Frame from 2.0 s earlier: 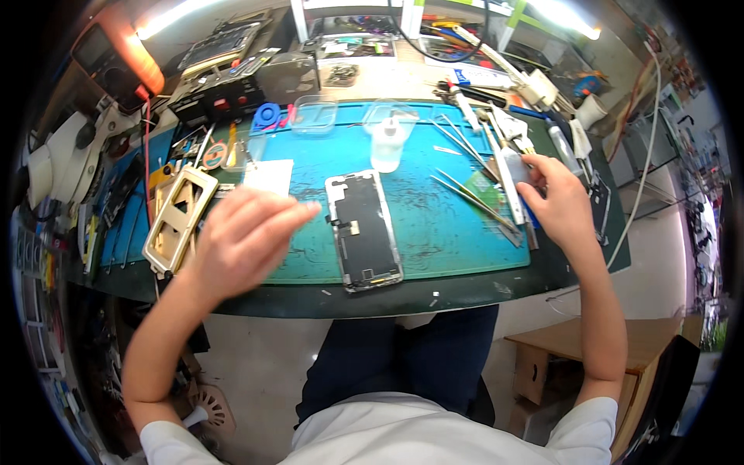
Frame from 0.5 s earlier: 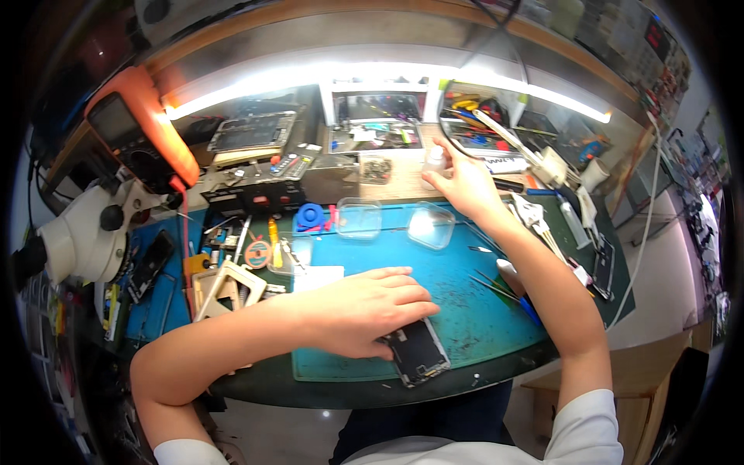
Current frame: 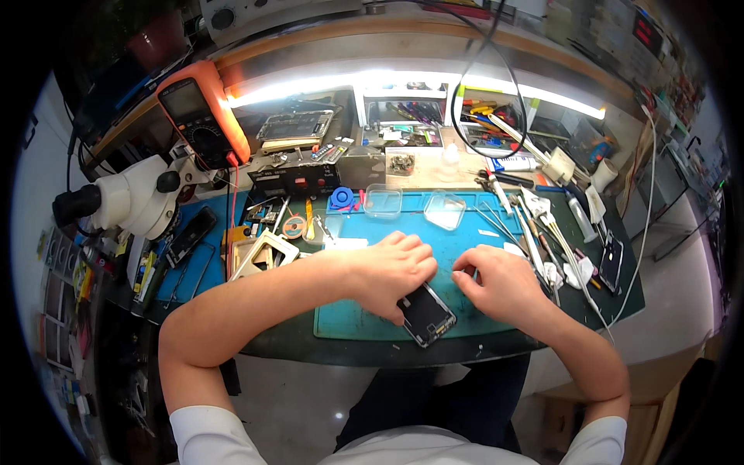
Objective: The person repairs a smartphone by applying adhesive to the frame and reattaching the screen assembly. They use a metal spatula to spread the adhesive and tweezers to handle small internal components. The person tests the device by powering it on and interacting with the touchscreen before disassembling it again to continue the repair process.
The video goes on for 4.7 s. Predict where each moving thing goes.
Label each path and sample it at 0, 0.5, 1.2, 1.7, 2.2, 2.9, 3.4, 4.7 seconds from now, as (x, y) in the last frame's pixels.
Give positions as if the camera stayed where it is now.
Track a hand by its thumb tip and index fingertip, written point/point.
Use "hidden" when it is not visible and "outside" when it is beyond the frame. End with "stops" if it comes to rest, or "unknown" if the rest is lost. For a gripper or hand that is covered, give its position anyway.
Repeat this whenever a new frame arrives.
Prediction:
black phone screen assembly: (423, 313) (417, 289) (482, 281) (489, 274) (500, 277) (459, 244) (446, 252) (438, 253)
smartphone body with battery and circuit board: (295, 126) (295, 126) (303, 125) (296, 106) (355, 188) (443, 299) (441, 300) (435, 302)
left hand: (390, 317)/(424, 279) (378, 270)/(400, 200) (276, 139)/(301, 105) (282, 126)/(282, 95) (322, 217)/(346, 145) (396, 301)/(401, 272) (413, 330)/(427, 281) (410, 332)/(419, 284)
right hand: (459, 279)/(463, 274) (430, 293)/(423, 286) (500, 291)/(488, 281) (505, 282)/(491, 271) (521, 275)/(499, 269) (483, 257)/(475, 231) (470, 268)/(461, 239) (472, 281)/(460, 248)

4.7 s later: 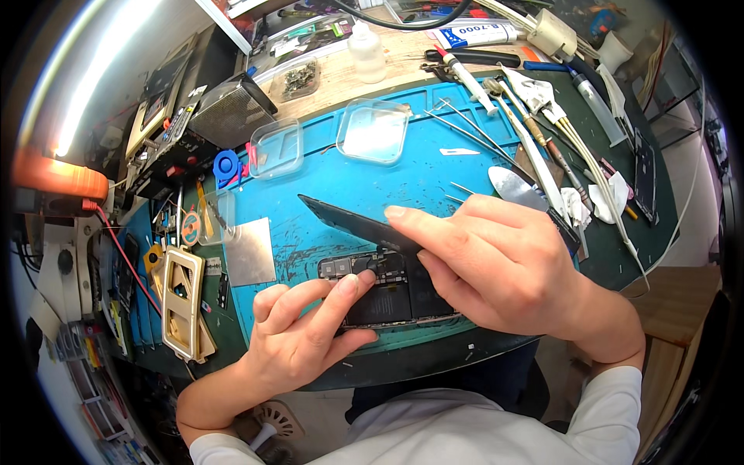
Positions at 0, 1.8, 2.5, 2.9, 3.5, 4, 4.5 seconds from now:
black phone screen assembly: (363, 227) (356, 230) (374, 235) (376, 231) (376, 230) (372, 237) (383, 227)
smartphone body with battery and circuit board: (389, 291) (391, 290) (398, 294) (408, 288) (402, 288) (395, 290) (395, 290)
left hand: (368, 330)/(352, 275) (360, 319)/(376, 290) (369, 279)/(361, 222) (368, 286)/(385, 248) (373, 310)/(382, 281) (333, 270)/(290, 176) (383, 256)/(346, 209)
right hand: (444, 248)/(402, 209) (433, 252)/(394, 216) (433, 244)/(396, 209) (431, 232)/(410, 208) (428, 236)/(412, 209) (431, 229)/(410, 212) (434, 225)/(405, 188)

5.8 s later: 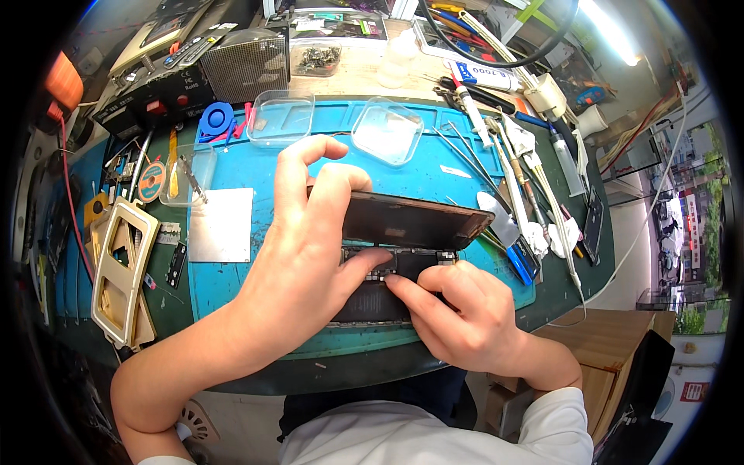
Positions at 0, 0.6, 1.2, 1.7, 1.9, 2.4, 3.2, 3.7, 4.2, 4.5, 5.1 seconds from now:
black phone screen assembly: (403, 222) (406, 223) (404, 226) (403, 227) (403, 228) (404, 229) (404, 228) (404, 229) (409, 227) (409, 226) (400, 238)
left hand: (374, 256)/(361, 187) (370, 255)/(361, 193) (366, 256)/(360, 199) (364, 256)/(357, 198) (364, 258)/(357, 201) (365, 259)/(362, 201) (366, 259)/(362, 201) (358, 246)/(361, 204) (361, 241)/(364, 197) (363, 240)/(366, 194) (341, 245)/(358, 228)
right hand: (420, 304)/(400, 280) (419, 308)/(394, 284) (421, 311)/(392, 283) (417, 314)/(398, 281) (420, 319)/(392, 283) (418, 315)/(400, 285) (417, 310)/(394, 284) (417, 307)/(392, 282) (389, 319)/(396, 305) (387, 321)/(390, 304) (448, 279)/(455, 252)

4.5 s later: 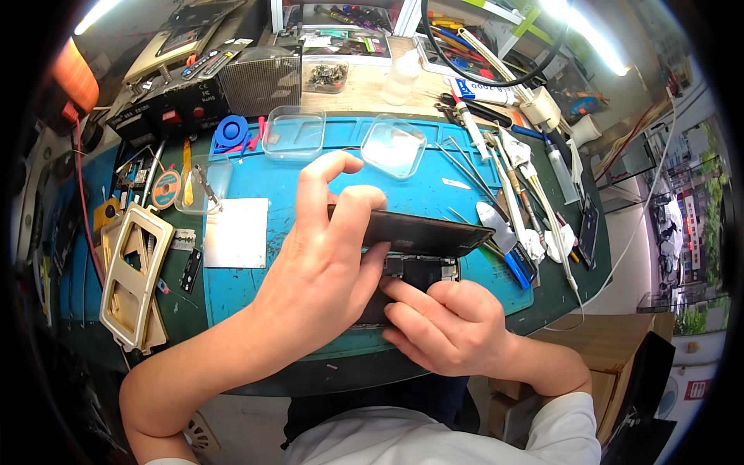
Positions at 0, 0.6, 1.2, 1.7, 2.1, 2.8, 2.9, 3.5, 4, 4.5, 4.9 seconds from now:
black phone screen assembly: (414, 234) (406, 245) (411, 260) (398, 282) (395, 284) (374, 289) (371, 290) (370, 289) (378, 286) stops
smartphone body with battery and circuit board: (381, 295) (381, 295) (381, 295) (397, 299) (391, 296) (368, 297) (365, 298) (364, 296) (372, 295) (380, 302) (382, 298)
left hand: (370, 248)/(375, 204) (351, 252)/(368, 236) (364, 299)/(374, 259) (337, 329)/(384, 263) (332, 332)/(382, 251) (314, 337)/(360, 221) (314, 337)/(358, 219) (308, 333)/(350, 211) (311, 326)/(352, 208) (335, 321)/(371, 207) (334, 323)/(372, 204)
right hand: (394, 324)/(397, 307) (451, 282)/(457, 256) (467, 261)/(466, 246) (456, 308)/(451, 295) (481, 311)/(488, 297) (519, 289)/(534, 268) (521, 288)/(539, 266) (528, 283)/(543, 265) (504, 271)/(524, 243) (521, 263)/(540, 239) (519, 262)/(540, 238)

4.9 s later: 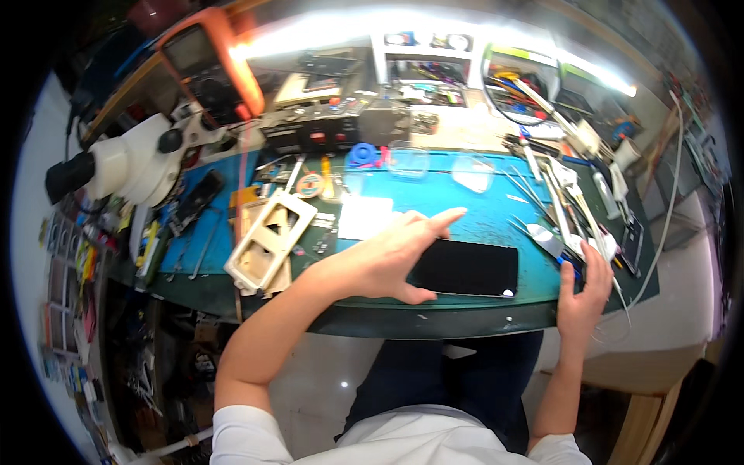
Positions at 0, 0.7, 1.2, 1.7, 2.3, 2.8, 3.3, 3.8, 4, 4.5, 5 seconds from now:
metal spatula with blue handle: (555, 248) (555, 250) (553, 249) (555, 250) (575, 242) stops
left hand: (425, 295)/(460, 206) (419, 296)/(458, 209) (417, 295)/(458, 209) (416, 296)/(456, 210) (412, 298)/(452, 212) (414, 299)/(455, 211) (415, 299)/(455, 212) (416, 303)/(452, 212) (415, 309)/(448, 212) (382, 189)/(385, 177) (323, 150)/(360, 188)

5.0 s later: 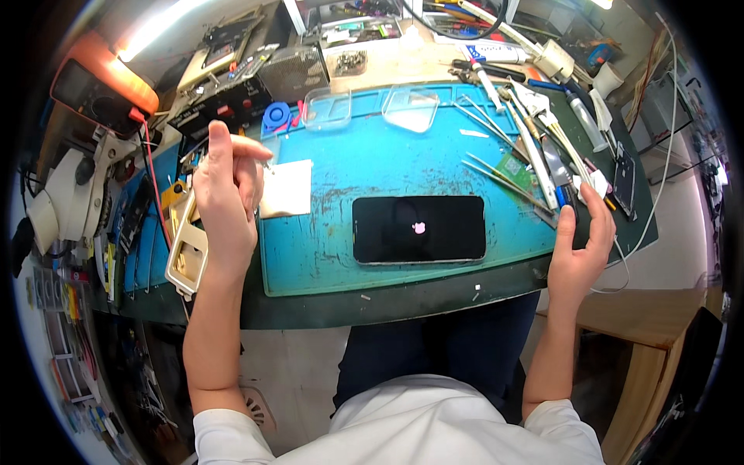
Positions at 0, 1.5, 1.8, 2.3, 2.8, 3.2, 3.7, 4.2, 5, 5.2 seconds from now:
left hand: (209, 130)/(264, 159) (304, 203)/(357, 190) (306, 214)/(361, 202) (299, 181)/(322, 169) (288, 154)/(299, 184) (234, 134)/(274, 147) (237, 133)/(267, 128) stops
right hand: (568, 210)/(583, 187) (575, 200)/(584, 179) (574, 202)/(585, 179) (572, 206)/(585, 184) (570, 214)/(573, 197) (571, 216)/(572, 202) (568, 217)/(568, 201) (565, 217)/(565, 204) stops

